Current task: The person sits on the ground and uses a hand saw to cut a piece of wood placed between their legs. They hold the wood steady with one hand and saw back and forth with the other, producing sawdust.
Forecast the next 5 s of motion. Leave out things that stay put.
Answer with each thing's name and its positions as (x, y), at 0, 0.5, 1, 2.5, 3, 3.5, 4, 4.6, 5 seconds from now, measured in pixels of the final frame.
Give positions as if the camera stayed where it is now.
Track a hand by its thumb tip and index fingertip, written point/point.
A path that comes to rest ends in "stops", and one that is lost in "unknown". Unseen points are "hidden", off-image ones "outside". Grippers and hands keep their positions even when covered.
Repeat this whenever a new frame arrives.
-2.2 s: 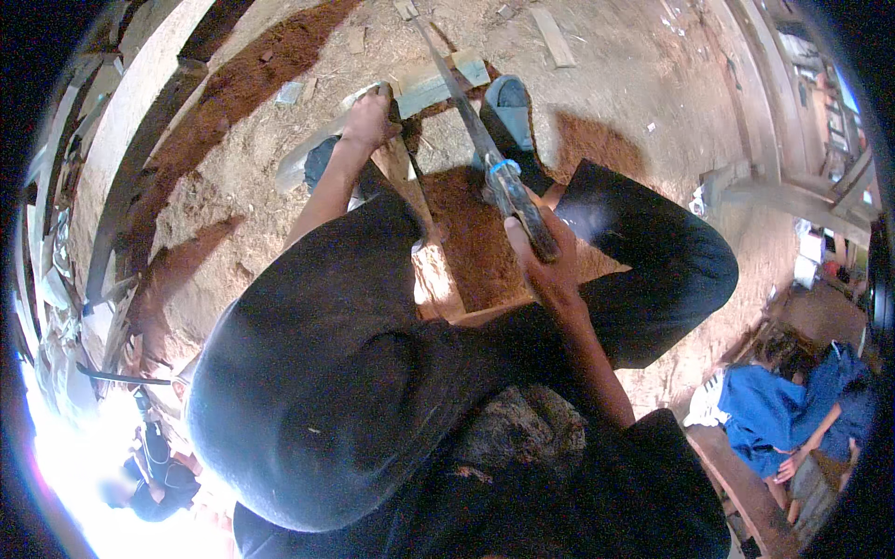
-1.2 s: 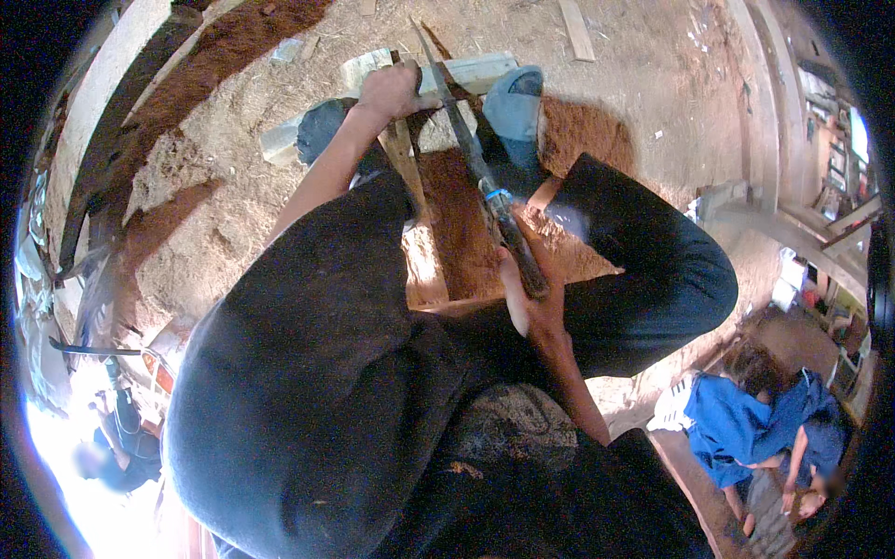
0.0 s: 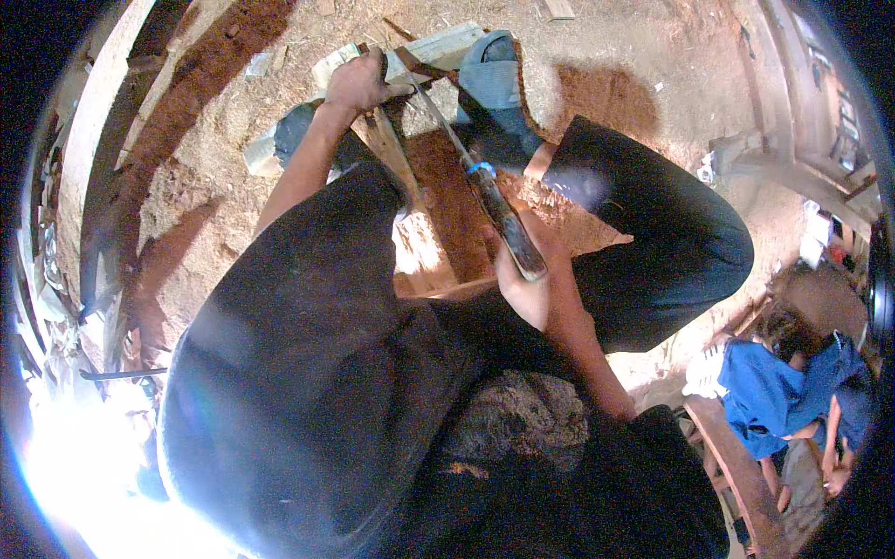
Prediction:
hand saw with blue tie: (473, 165) (480, 192) (465, 151) (455, 138) (478, 177) (451, 136) (493, 199) (475, 183) (478, 203)
right hand: (495, 252)/(507, 207) (501, 274)/(511, 224) (489, 217)/(490, 179) (474, 202)/(477, 171) (490, 233)/(494, 194) (482, 201)/(481, 167) (517, 271)/(523, 226) (492, 274)/(502, 217) (504, 282)/(511, 243)

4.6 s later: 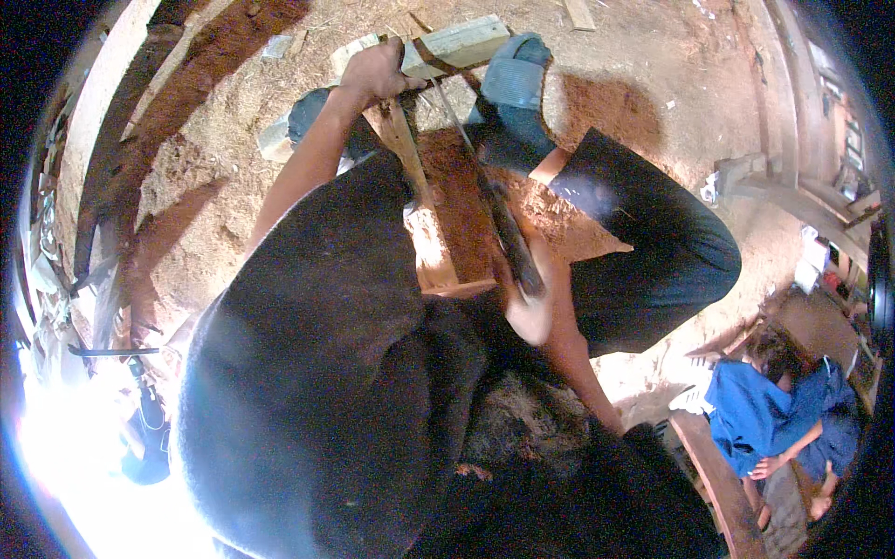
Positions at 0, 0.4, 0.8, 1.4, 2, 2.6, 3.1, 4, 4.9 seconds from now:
hand saw with blue tie: (488, 183) (490, 203) (497, 218) (482, 178) (471, 138) (486, 166) (448, 87) (488, 175) (511, 200)
right hand: (498, 275)/(512, 219) (510, 284)/(520, 246) (511, 287)/(522, 243) (503, 241)/(508, 208) (485, 209)/(494, 167) (488, 201)/(495, 168) (457, 150)/(461, 122) (496, 208)/(498, 186) (527, 272)/(539, 233)

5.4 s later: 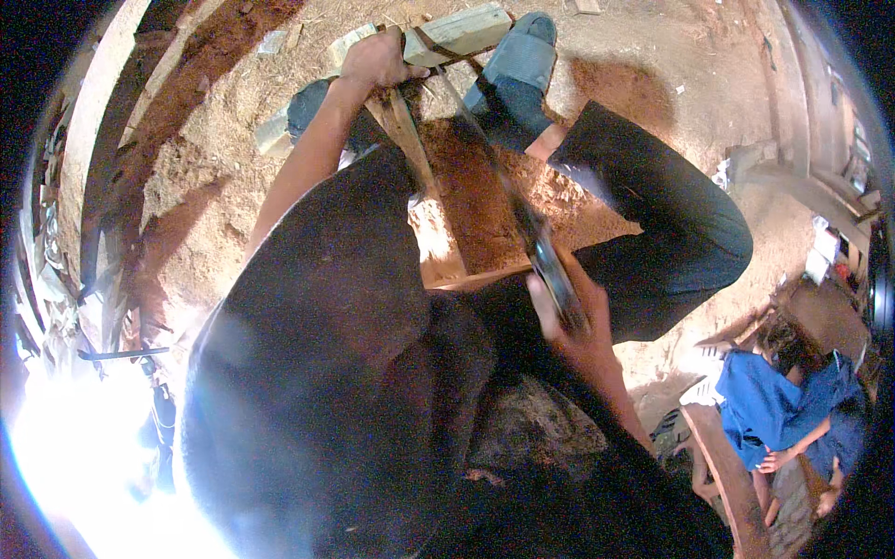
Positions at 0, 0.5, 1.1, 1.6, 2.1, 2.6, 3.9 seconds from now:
hand saw with blue tie: (524, 217) (509, 225) (524, 240) (519, 240) (501, 172) (538, 239) (522, 225)
right hand: (534, 285)/(540, 248) (519, 305)/(541, 255) (525, 312)/(549, 263) (524, 308)/(541, 262) (510, 246)/(524, 205) (547, 319)/(567, 261) (534, 288)/(542, 254)

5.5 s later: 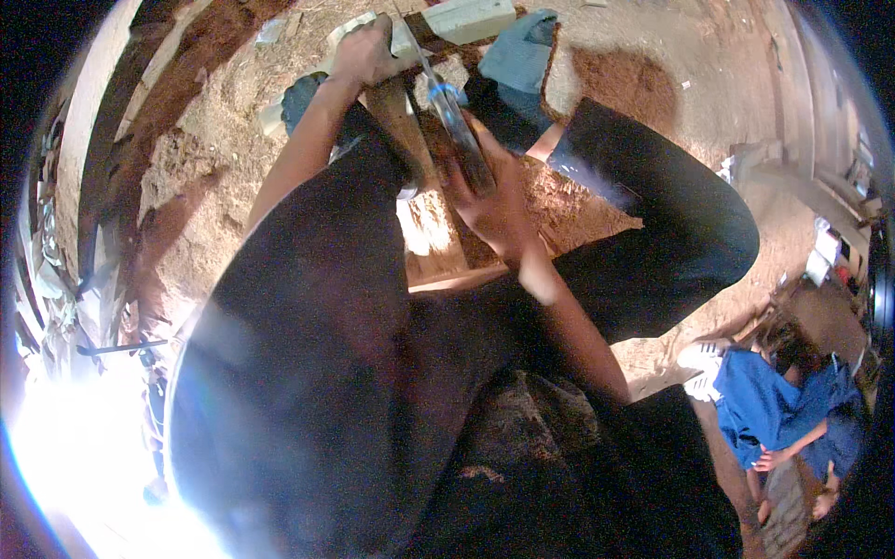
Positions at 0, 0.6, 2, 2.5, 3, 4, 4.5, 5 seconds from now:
hand saw with blue tie: (441, 92) (427, 113) (412, 72) (417, 72) (421, 85) (417, 77) (417, 68) (428, 77)
short pale wood piece: (396, 36) (356, 57) (356, 57) (356, 57) (356, 57) (382, 20) (375, 24) (378, 30)
left hand: (418, 63)/(387, 30) (310, 115)/(308, 58) (106, 391)/(92, 365) (343, 422)/(333, 425) (210, 482)/(190, 470) (399, 45)/(364, 19) (407, 37)/(362, 24) (406, 43)/(363, 26)
right hand: (453, 169)/(462, 128) (443, 176)/(456, 135) (420, 154)/(436, 110) (418, 145)/(428, 113) (428, 142)/(439, 134) (430, 144)/(445, 101) (445, 134)/(446, 90) (454, 143)/(459, 97)

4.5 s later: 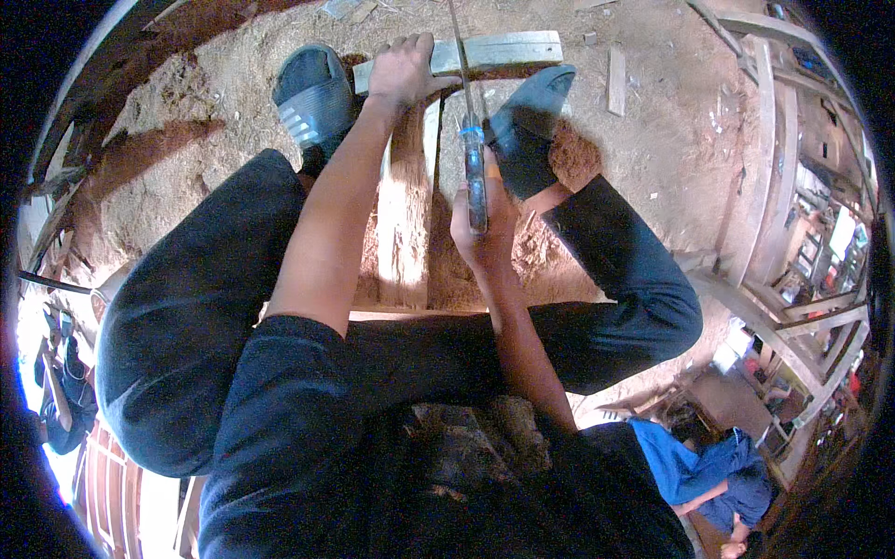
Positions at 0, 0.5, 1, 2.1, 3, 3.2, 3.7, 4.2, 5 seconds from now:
hand saw with blue tie: (471, 124) (476, 137) (477, 150) (493, 205) (501, 259) (500, 214) (507, 230) (556, 219) (518, 258)
short pale wood piece: (438, 59) (438, 65) (444, 76) (444, 73) (438, 68) stops
left hand: (455, 84)/(423, 51) (453, 89)/(422, 54) (456, 99)/(427, 63) (459, 95)/(439, 52) (452, 89)/(431, 48) (455, 88)/(431, 46) (455, 89)/(434, 42) (458, 89)/(441, 47) (452, 88)/(430, 44)
right hand: (468, 192)/(488, 156) (473, 203)/(494, 165) (471, 214)/(489, 180) (482, 264)/(503, 228) (488, 315)/(513, 280) (486, 287)/(513, 251) (498, 300)/(523, 260) (542, 299)/(568, 268) (512, 328)/(536, 284)

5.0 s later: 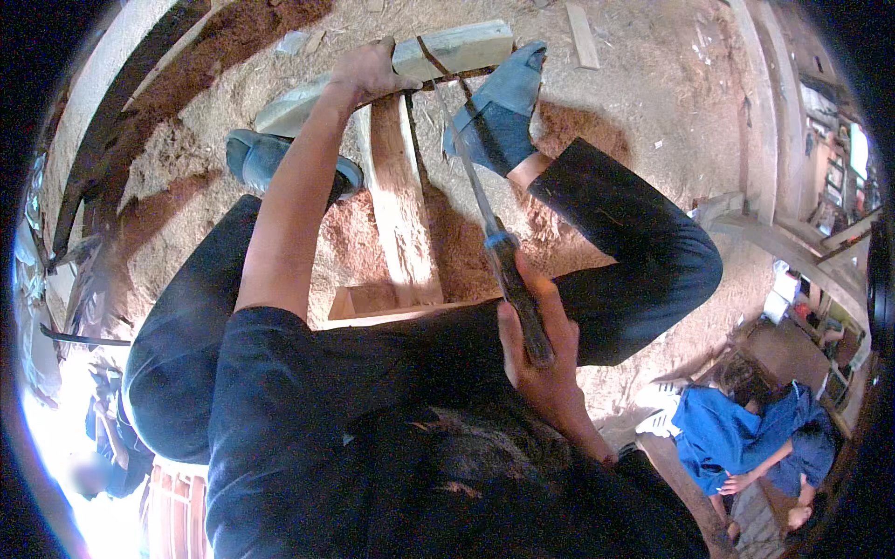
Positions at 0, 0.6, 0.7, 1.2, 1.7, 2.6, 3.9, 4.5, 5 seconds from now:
hand saw with blue tie: (494, 228) (493, 232) (479, 204) (484, 193) (497, 225) (483, 178) (487, 180) (498, 159) (522, 209)
left hand: (416, 84)/(385, 49) (417, 85)/(384, 51) (416, 84)/(384, 53) (419, 86)/(389, 49) (420, 84)/(387, 49) (419, 75)/(388, 45) (410, 72)/(406, 44) stops
right hand: (502, 302)/(519, 250) (492, 293)/(511, 248) (493, 280)/(515, 240) (494, 284)/(505, 276) (500, 290)/(506, 289) (495, 263)/(500, 267) (492, 246)/(497, 260) (508, 230)/(506, 229) (529, 263)/(529, 261)

